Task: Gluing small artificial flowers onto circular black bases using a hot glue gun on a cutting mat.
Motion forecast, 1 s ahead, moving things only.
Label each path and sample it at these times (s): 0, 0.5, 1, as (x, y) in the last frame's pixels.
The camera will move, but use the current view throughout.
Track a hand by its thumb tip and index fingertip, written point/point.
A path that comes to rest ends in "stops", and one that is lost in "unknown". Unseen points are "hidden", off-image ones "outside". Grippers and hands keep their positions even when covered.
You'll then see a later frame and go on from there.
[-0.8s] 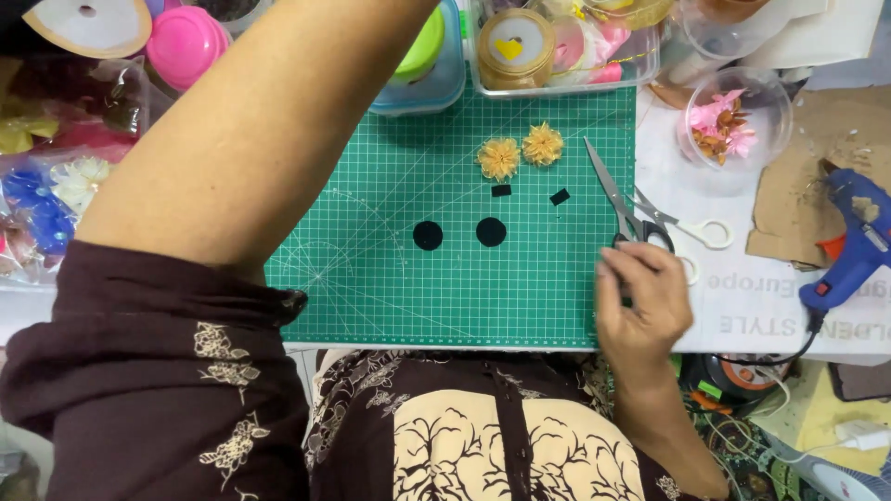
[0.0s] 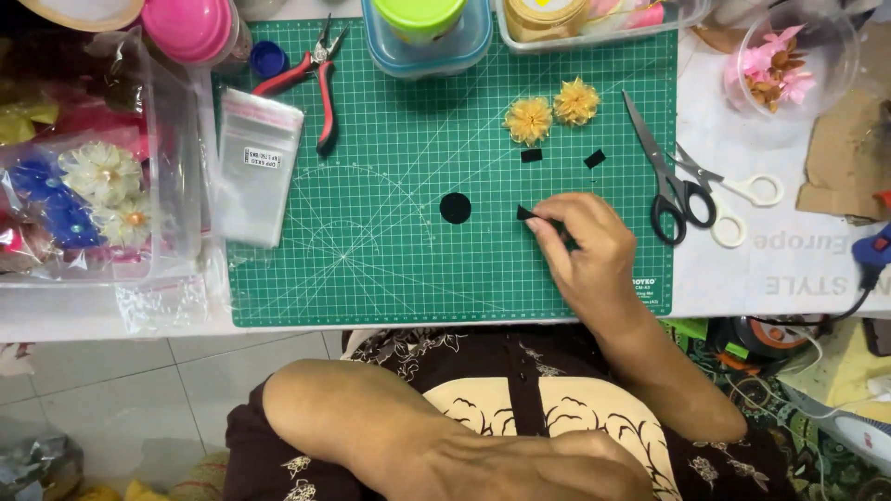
black felt circle: (528, 214) (551, 230) (551, 230)
right hand: (531, 217)/(534, 210) (572, 219)/(566, 205) unknown

